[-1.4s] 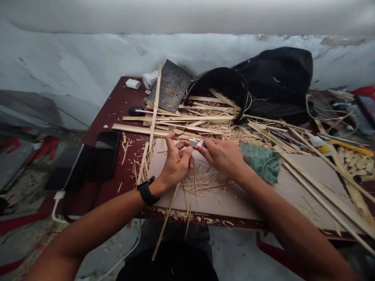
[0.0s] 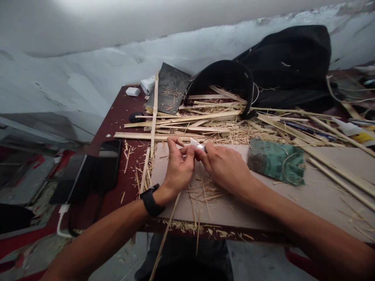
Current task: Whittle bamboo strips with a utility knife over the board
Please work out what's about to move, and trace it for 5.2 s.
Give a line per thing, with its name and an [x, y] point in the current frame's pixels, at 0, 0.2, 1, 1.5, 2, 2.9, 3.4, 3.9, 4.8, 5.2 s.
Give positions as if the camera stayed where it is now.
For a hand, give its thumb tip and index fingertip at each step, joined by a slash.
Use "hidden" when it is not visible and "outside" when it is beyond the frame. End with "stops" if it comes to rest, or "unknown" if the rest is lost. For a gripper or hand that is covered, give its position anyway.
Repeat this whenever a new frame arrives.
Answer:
yellow utility knife: [200, 146] [200, 146] [202, 145] [204, 144] [206, 145] [230, 137] [229, 147] [224, 149] [215, 154] [261, 109]
thin bamboo strip: [173, 211] [174, 211] [174, 209] [175, 207] [169, 208] [170, 202] [161, 224] [122, 263] [147, 252] [140, 229]
left hand: [199, 143]/[182, 146] [198, 142]/[182, 146] [201, 143]/[185, 147] [203, 144]/[188, 146] [207, 148]/[191, 147] [213, 152]/[204, 148] [214, 162]/[203, 156] [169, 199]/[157, 192] [196, 178]/[187, 175] [167, 185]/[158, 186]
right hand: [196, 151]/[208, 155] [196, 151]/[208, 155] [198, 152]/[210, 154] [201, 149]/[212, 151] [205, 147]/[218, 146] [225, 143]/[242, 139] [226, 153]/[245, 147] unknown

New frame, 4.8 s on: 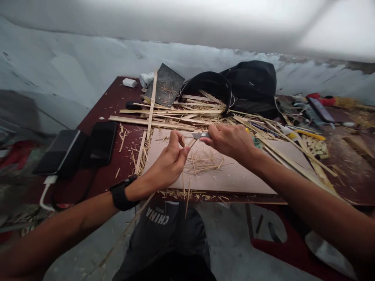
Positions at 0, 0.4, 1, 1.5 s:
yellow utility knife: [203, 136] [236, 104] [193, 140] [212, 124]
thin bamboo strip: [149, 201] [140, 188] [153, 195] [147, 196]
left hand: [191, 145]/[184, 143] [165, 156]/[156, 158] [180, 149]/[175, 150] [171, 151]/[162, 152]
right hand: [198, 137]/[210, 134] [228, 112]/[234, 122] [188, 144]/[201, 146] [214, 125]/[222, 134]

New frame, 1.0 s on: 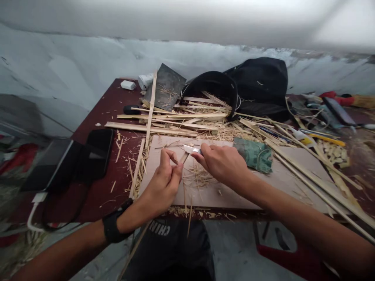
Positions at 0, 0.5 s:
yellow utility knife: [196, 150] [217, 132]
left hand: [182, 162]/[176, 163] [172, 165]/[162, 166]
right hand: [190, 155]/[205, 156] [220, 134]/[228, 143]

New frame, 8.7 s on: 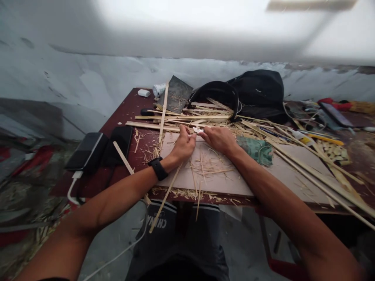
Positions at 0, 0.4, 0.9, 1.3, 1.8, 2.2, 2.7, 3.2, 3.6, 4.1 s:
yellow utility knife: [200, 131] [200, 130] [201, 131] [201, 131] [203, 133] [199, 133] [199, 132] [204, 128] [199, 133] [252, 110]
right hand: [199, 133]/[206, 134] [199, 133]/[206, 134] [199, 133]/[206, 135] [201, 132]/[206, 142] [202, 134]/[209, 139] [198, 134]/[206, 138] [197, 135]/[205, 138] [204, 131]/[210, 137] [198, 135]/[206, 138] [244, 117]/[251, 125]

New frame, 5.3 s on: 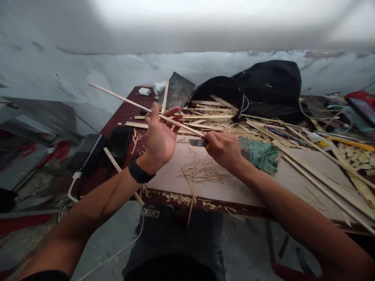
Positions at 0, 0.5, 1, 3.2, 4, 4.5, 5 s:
yellow utility knife: [200, 144] [210, 142] [200, 142] hidden [199, 138] [199, 137] [196, 138]
thin bamboo strip: [146, 110] [180, 71] [198, 82] [203, 86] [191, 91] [187, 90] [177, 91]
right hand: [205, 141]/[202, 143] [202, 145]/[208, 146] [197, 143]/[205, 144] unknown

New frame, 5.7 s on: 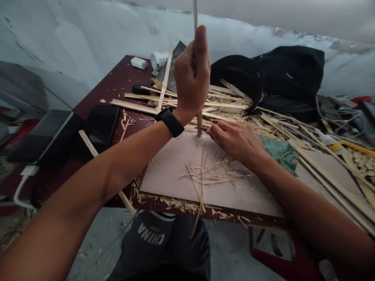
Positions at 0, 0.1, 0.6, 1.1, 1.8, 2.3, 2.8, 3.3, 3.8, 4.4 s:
thin bamboo strip: [197, 62] [197, 65] [204, 60] [218, 59] [249, 58] [219, 49] [216, 23] [234, 25] [221, 27] [218, 25]
left hand: [203, 30]/[206, 74] [201, 29]/[205, 75] [218, 27]/[205, 75] [238, 30]/[218, 78] [259, 54]/[248, 76] [234, 40]/[226, 74] [226, 34]/[219, 71] [242, 42]/[241, 63] [232, 33]/[222, 65] [226, 22]/[219, 68]

